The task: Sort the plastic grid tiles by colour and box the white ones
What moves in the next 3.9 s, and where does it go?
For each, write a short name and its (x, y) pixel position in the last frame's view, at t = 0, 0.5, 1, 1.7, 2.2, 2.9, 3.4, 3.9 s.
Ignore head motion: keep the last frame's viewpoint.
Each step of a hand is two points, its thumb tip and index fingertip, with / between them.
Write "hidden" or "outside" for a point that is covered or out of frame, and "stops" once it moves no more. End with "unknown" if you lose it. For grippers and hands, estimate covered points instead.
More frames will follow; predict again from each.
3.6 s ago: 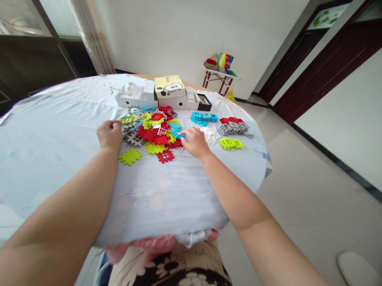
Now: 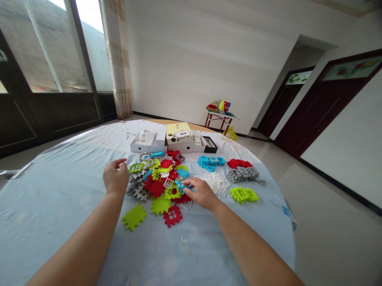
blue tile with cut-outs: (181, 187) (189, 180) (211, 163) (210, 160) hidden hidden hidden hidden
solid blue tile: (183, 174) (183, 174) (183, 174) (183, 174) (184, 172) (220, 157) (219, 160) (219, 161)
white window grid piece: (180, 186) (178, 211) stops
left hand: (123, 166)/(126, 162) (126, 170)/(129, 166) (129, 170)/(132, 167) stops
right hand: (185, 190)/(181, 185) (192, 176)/(188, 176) (216, 160)/(216, 160) (211, 154)/(209, 154) (183, 177)/(183, 171) (219, 158)/(222, 155) (220, 157)/(224, 155) (220, 163)/(222, 158)

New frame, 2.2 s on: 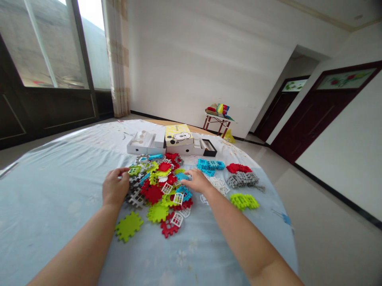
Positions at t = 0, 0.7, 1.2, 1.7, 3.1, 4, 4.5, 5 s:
solid blue tile: (183, 176) (220, 161) (219, 164) (219, 165) (223, 166) hidden hidden hidden
right hand: (182, 181)/(182, 175) (219, 163)/(222, 159) (220, 161)/(223, 159) (220, 167)/(222, 162) (225, 171)/(224, 162) (212, 169)/(210, 156) (207, 168)/(202, 157) unknown

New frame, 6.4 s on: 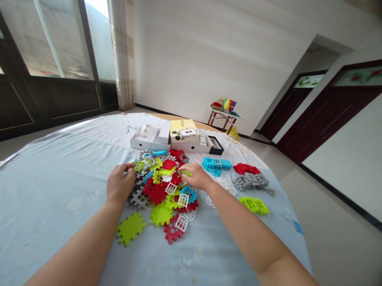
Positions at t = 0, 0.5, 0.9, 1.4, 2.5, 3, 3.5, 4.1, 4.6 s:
solid red tile: (169, 164) (170, 165) (179, 182) (178, 188) (242, 159) (249, 162) hidden hidden hidden
right hand: (183, 176)/(178, 171) (170, 170)/(170, 158) (184, 184)/(178, 181) (174, 200)/(176, 184) (240, 160)/(244, 157) (246, 163)/(252, 161) (240, 155)/(239, 153) (184, 185)/(181, 177) (182, 178)/(178, 175)

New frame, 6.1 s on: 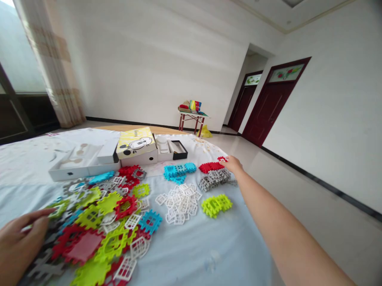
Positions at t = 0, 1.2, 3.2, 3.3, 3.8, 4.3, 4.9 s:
red tile with cut-outs: (223, 160) (213, 165) hidden hidden hidden hidden hidden
right hand: (220, 162)/(225, 159) (210, 162)/(209, 165) (201, 164)/(203, 162) (192, 169)/(193, 165) (139, 210)/(139, 201) (131, 215)/(129, 210) (130, 214)/(131, 208)

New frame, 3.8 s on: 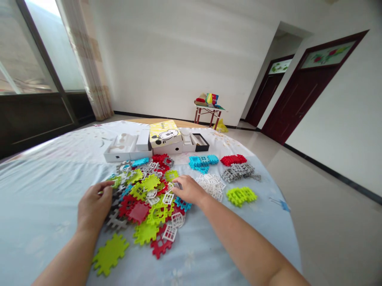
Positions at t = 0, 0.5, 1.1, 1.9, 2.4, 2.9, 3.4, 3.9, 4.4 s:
white window grid piece: (170, 188) (170, 188) (170, 188) (165, 190) (154, 174) (200, 172) hidden hidden hidden
blue tile with four holes: (183, 203) (183, 203) (183, 203) (183, 203) (183, 203) (183, 203) (185, 198) (177, 183) (174, 181)
left hand: (110, 187)/(114, 183) (111, 187)/(114, 183) (119, 182)/(121, 176) (165, 193)/(167, 186) (159, 182)/(155, 177) (203, 174)/(197, 167) (194, 205)/(185, 190) (179, 180)/(174, 186) (176, 189)/(177, 176)
right hand: (173, 189)/(172, 182) (167, 192)/(165, 188) (167, 191)/(167, 187) (167, 193)/(167, 186) (199, 197)/(196, 194) (213, 196)/(210, 197) (208, 204)/(204, 204) (208, 204)/(203, 204) (206, 202)/(201, 203)

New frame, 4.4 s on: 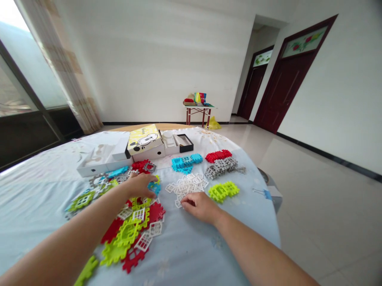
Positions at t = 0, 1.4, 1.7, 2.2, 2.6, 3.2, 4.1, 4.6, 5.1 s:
blue tile with four holes: (155, 188) (175, 161) (174, 163) stops
lime green frame tile: (156, 179) (156, 179) (156, 179) (155, 181) (160, 172) (177, 178) (242, 179) (239, 187) (242, 195)
left hand: (155, 196)/(158, 182) (180, 165)/(175, 155) (160, 162)/(157, 159) (151, 186)/(152, 184) (155, 179)/(156, 179) (173, 175)/(172, 178) (117, 185)/(119, 183) (94, 183)/(98, 179) (68, 200)/(70, 196)
right hand: (184, 205)/(180, 206) (183, 206)/(179, 208) (182, 206)/(179, 208) (182, 207)/(179, 208) (182, 206)/(179, 207) (189, 194)/(190, 188) (248, 187)/(236, 174) (239, 179)/(227, 170) (158, 214)/(149, 210)

